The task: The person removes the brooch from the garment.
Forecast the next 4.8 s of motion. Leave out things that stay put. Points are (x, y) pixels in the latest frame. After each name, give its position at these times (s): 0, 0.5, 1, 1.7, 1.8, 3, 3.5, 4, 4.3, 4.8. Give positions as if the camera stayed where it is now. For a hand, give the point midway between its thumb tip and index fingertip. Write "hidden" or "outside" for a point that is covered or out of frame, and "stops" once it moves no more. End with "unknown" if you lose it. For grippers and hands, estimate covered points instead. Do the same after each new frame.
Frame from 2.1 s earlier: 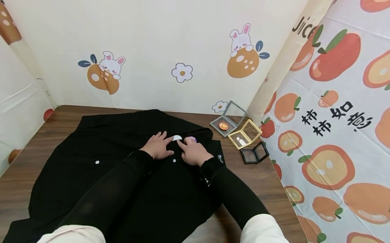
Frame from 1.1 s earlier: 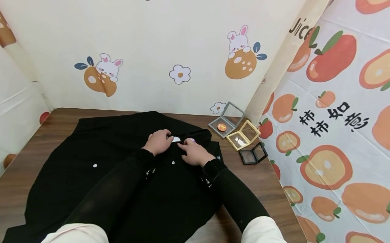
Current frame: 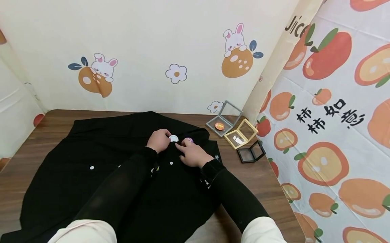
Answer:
red round pin badge with white back: (173, 138) (170, 139) (169, 139) (172, 139) (173, 141) (169, 155) (170, 157) stops
left hand: (169, 138) (166, 138) (163, 139) (167, 140) (167, 142) (163, 159) (163, 162) stops
right hand: (177, 150) (176, 151) (176, 150) (177, 149) (177, 149) (174, 157) stops

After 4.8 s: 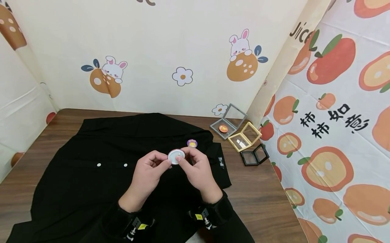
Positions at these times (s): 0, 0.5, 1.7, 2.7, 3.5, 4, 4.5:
red round pin badge with white back: (176, 157) (177, 159) (176, 166) (187, 164) (230, 135) (237, 133) (238, 135)
left hand: (170, 162) (171, 162) (171, 166) (162, 160) (162, 165) stops
right hand: (177, 157) (177, 159) (176, 166) (188, 167) (232, 140) (240, 137) (239, 141)

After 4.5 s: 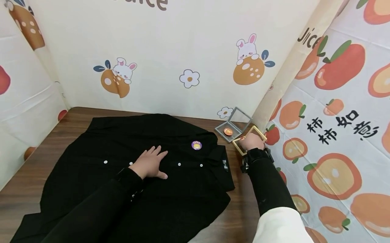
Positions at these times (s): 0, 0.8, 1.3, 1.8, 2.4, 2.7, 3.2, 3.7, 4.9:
right hand: (244, 144) (244, 147) (230, 141) (208, 148) (202, 149) (201, 152) (202, 152) (202, 153) (198, 150)

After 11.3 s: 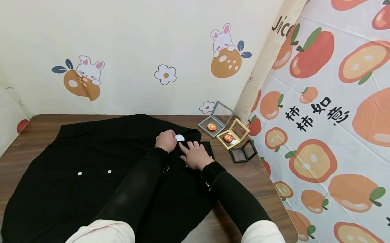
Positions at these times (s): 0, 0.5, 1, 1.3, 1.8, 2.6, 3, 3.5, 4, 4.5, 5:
purple and yellow round pin badge with white back: (179, 138) (176, 138) (173, 138) (171, 137) (169, 133) (165, 153) (166, 155) (167, 156) (167, 156) (167, 159) (169, 167)
left hand: (174, 139) (171, 139) (167, 139) (165, 138) (163, 134) (159, 158) (160, 161) (161, 161) (161, 161) (160, 161) (164, 169)
right hand: (179, 150) (178, 150) (179, 150) (179, 150) (178, 147) (167, 156) (166, 157) (167, 157) (167, 157) (166, 162) (168, 168)

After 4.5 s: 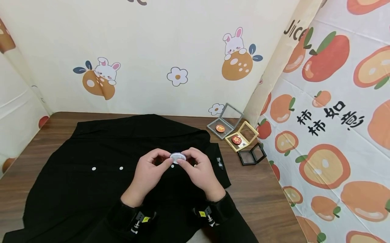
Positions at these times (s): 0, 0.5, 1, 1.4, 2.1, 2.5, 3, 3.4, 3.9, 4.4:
purple and yellow round pin badge with white back: (178, 157) (180, 165) (183, 175) (189, 176) (228, 155) hidden hidden hidden hidden hidden
left hand: (172, 159) (175, 167) (177, 173) (168, 179) (148, 183) stops
right hand: (177, 160) (179, 166) (180, 176) (188, 176) (227, 158) (243, 155) (246, 156) (247, 158) (247, 154) unknown

